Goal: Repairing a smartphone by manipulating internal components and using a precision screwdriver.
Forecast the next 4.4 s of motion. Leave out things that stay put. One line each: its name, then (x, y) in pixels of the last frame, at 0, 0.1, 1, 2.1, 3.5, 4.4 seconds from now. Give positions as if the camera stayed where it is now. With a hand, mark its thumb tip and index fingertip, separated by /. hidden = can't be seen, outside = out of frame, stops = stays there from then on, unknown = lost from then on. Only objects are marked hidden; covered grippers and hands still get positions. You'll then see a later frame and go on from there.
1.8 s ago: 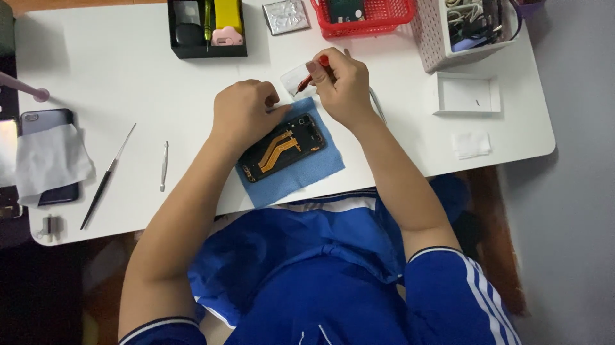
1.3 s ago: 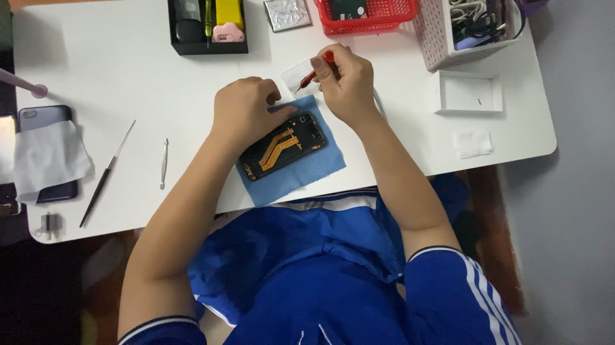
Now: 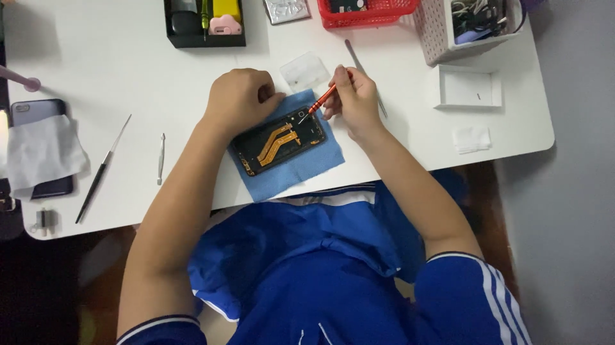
red precision screwdriver: (324, 99) (324, 98) (319, 100) (318, 101) (302, 98) (304, 98)
left hand: (276, 96)/(270, 93) (275, 96)/(269, 94) (275, 96)/(270, 95) (275, 96)/(270, 94) (313, 128)/(308, 108) (307, 121)/(302, 120)
right hand: (339, 64)/(330, 85) (337, 67)/(330, 87) (329, 67)/(324, 87) (326, 72)/(324, 89) (292, 99)/(286, 69) (292, 100)/(287, 71)

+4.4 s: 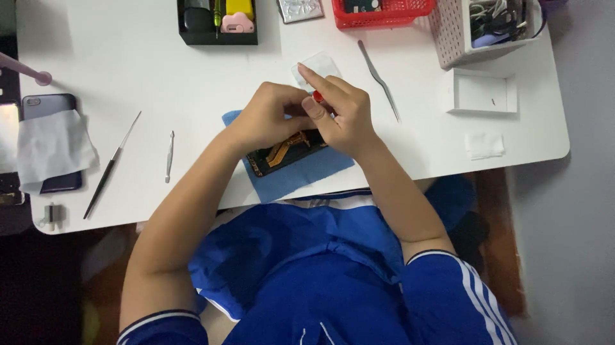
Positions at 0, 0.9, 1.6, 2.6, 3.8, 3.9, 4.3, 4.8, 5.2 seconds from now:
red precision screwdriver: (317, 98) (315, 103) (318, 103) (322, 106) (347, 79) (345, 72) (336, 71) stops
left hand: (319, 121)/(313, 120) (315, 127)/(319, 120) (326, 138)/(324, 110) (321, 130)/(322, 112) (283, 87)/(291, 82) (279, 68)/(280, 64) (281, 69)/(280, 70) stops
right hand: (305, 100)/(302, 69) (303, 105)/(294, 74) (307, 107)/(299, 74) (310, 108)/(302, 76) (367, 61)/(356, 69) (366, 55)/(356, 63) (343, 64)/(339, 65) (347, 64)/(343, 65) (348, 66)/(344, 66)

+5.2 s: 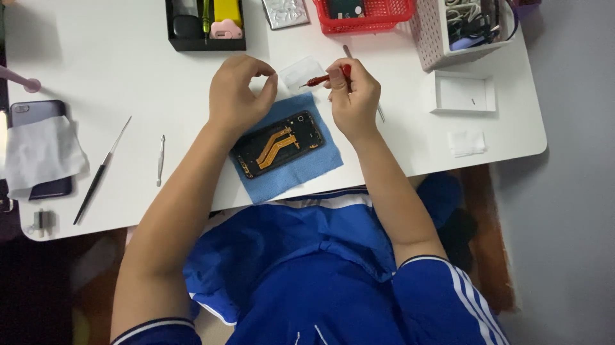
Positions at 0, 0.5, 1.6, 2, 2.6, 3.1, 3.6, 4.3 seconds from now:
left hand: (272, 77)/(272, 78) (282, 88)/(283, 69) (289, 97)/(295, 88) (288, 98)/(295, 88) (288, 97)/(294, 88) (297, 108)/(291, 94) (306, 106)/(298, 97) (308, 107)/(300, 100)
right hand: (334, 70)/(330, 70) (334, 69)/(331, 72) (338, 68)/(335, 69) (339, 67)/(335, 70) (339, 66)/(335, 71) (354, 65)/(344, 72) stops

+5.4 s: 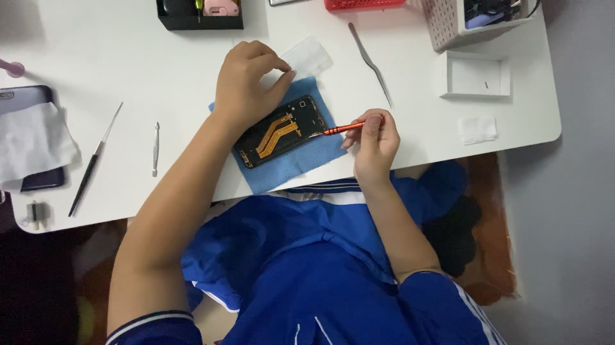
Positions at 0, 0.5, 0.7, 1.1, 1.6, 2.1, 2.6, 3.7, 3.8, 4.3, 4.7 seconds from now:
red precision screwdriver: (347, 127) (341, 128) (341, 128) (340, 129) (342, 131) (314, 106) hidden hidden hidden hidden hidden
right hand: (372, 115)/(361, 118) (362, 115)/(352, 120) (363, 116)/(352, 121) (362, 117)/(351, 122) (359, 124)/(351, 126) (314, 135)/(310, 127) (297, 116)/(327, 116) (323, 130)/(326, 132) (314, 135)/(327, 135) (302, 139)/(331, 131) (304, 136)/(327, 127)

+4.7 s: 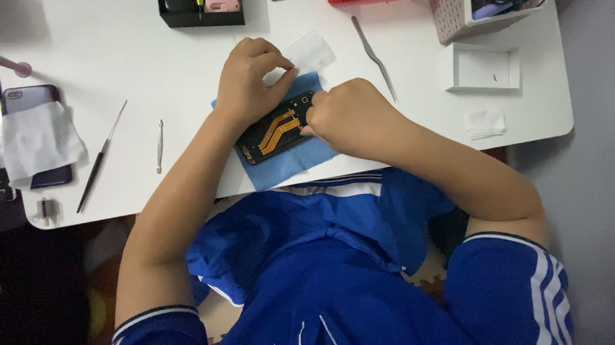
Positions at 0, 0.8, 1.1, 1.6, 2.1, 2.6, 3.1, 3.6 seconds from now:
right hand: (306, 133)/(329, 123) (334, 127)/(327, 133) (313, 142)/(317, 130) (309, 137)/(327, 123) (308, 144)/(313, 122) (315, 146)/(316, 126) (324, 137)/(316, 122) (322, 132)/(320, 126)

